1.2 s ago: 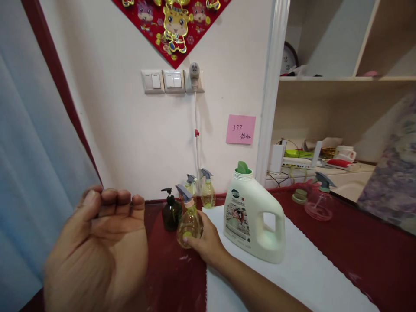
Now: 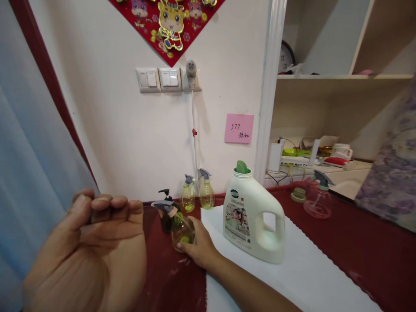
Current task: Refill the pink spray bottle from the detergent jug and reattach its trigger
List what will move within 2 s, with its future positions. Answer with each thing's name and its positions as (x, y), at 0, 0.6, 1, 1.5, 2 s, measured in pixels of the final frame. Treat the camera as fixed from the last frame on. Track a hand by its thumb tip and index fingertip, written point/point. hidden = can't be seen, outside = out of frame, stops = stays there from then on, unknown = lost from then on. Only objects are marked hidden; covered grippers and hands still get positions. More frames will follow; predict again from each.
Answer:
yellow spray bottle with pink collar: (181, 231) (187, 227) (191, 224) (190, 223) (184, 221)

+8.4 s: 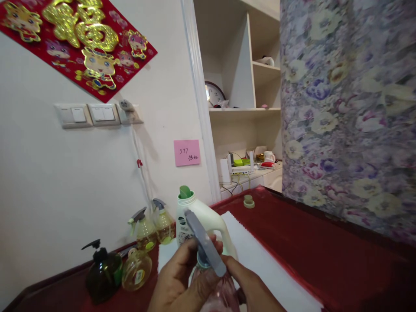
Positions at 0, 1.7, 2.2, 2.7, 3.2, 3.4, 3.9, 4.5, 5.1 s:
pink spray bottle: (218, 294) (225, 206) (205, 184) (203, 183) (200, 180) (200, 180) (200, 178) (200, 174) (198, 172)
grey spray trigger with green collar: hidden (80, 248) (74, 249) (73, 250) (69, 251) (69, 252) (67, 252) stops
right hand: outside/(201, 261) (226, 219)/(219, 190) (214, 190)/(202, 174) (212, 187)/(199, 173) (211, 181)/(196, 172) (211, 180)/(196, 172) (211, 178)/(196, 170) (210, 175)/(194, 169) (205, 175)/(190, 171)

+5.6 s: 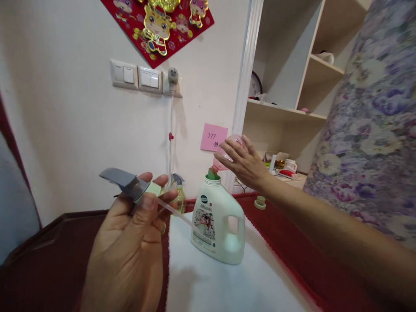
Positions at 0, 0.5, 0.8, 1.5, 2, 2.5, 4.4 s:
pink spray bottle: (228, 153) (227, 154) (228, 154) (260, 210) (226, 279) (229, 281) (237, 289)
grey spray trigger with green collar: (135, 186) (134, 187) (137, 186) (142, 187) (202, 205) (227, 214) (217, 257)
left hand: (156, 185)/(153, 179) (155, 185)/(155, 180) (158, 185)/(155, 178) (164, 184)/(159, 179) (225, 210)/(205, 197) (250, 222)/(227, 209) (258, 285)/(231, 252)
right hand: (230, 160)/(216, 155) (227, 162)/(214, 157) (228, 162)/(214, 157) (253, 225)/(261, 185) outside/(219, 248) outside/(221, 248) (229, 298)/(223, 257)

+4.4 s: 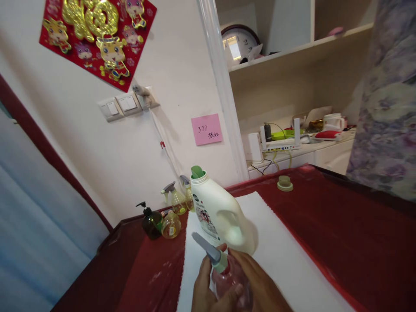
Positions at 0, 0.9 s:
pink spray bottle: (231, 284) (193, 276)
grey spray trigger with green collar: (212, 253) (166, 252)
left hand: (238, 286)/(226, 248) (195, 274)/(180, 247)
right hand: (230, 290)/(225, 251) (231, 309)/(228, 256)

